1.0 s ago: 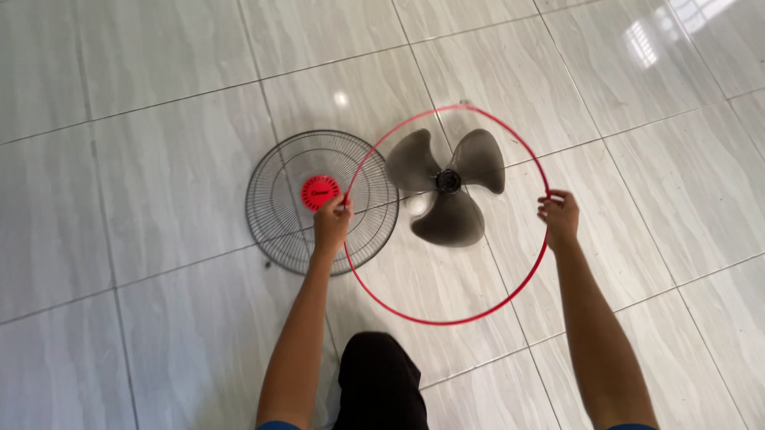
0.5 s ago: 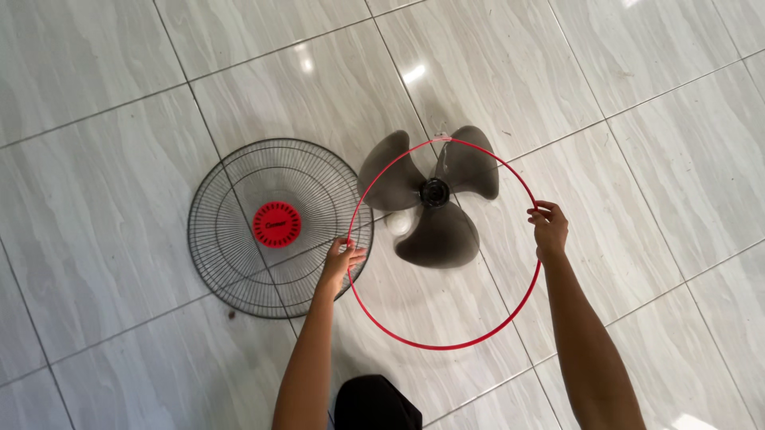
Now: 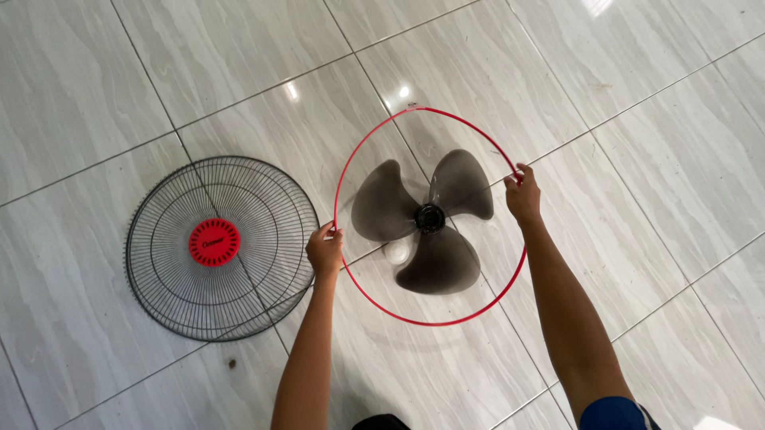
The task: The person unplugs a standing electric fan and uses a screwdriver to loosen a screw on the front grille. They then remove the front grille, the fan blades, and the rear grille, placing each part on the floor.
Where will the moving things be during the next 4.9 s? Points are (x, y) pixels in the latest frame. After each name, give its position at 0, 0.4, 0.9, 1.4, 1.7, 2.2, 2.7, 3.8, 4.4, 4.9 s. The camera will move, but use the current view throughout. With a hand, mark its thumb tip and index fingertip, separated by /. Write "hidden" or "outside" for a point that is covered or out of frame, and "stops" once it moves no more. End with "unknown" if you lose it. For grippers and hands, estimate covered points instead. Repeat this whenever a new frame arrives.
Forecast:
left hand: (344, 233)/(330, 222) (361, 212)/(351, 204) (325, 221)/(328, 212) outside outside unknown
right hand: (505, 179)/(521, 165) (474, 179)/(472, 172) (401, 190)/(384, 185) outside outside unknown

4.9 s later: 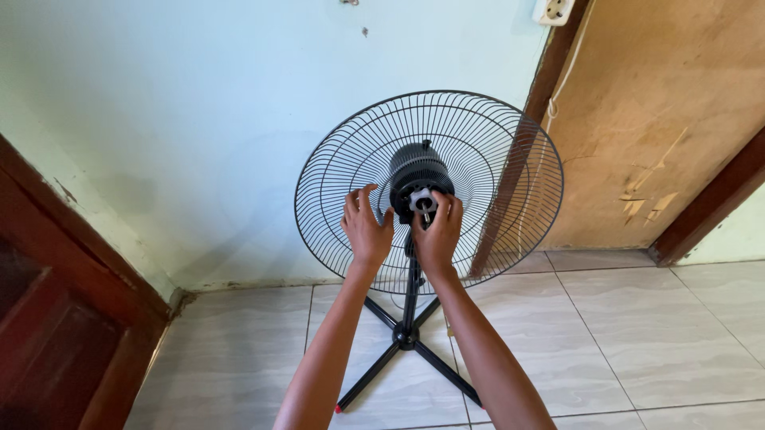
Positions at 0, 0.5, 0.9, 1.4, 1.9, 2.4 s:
light grey plastic lock nut: (423, 202) (422, 205) (421, 208) (411, 211) (404, 206) (401, 207)
right hand: (417, 212)/(435, 193) (406, 215)/(441, 197) (427, 222)/(419, 195) (408, 211)/(434, 197) (404, 215)/(436, 194) (409, 208)/(430, 191)

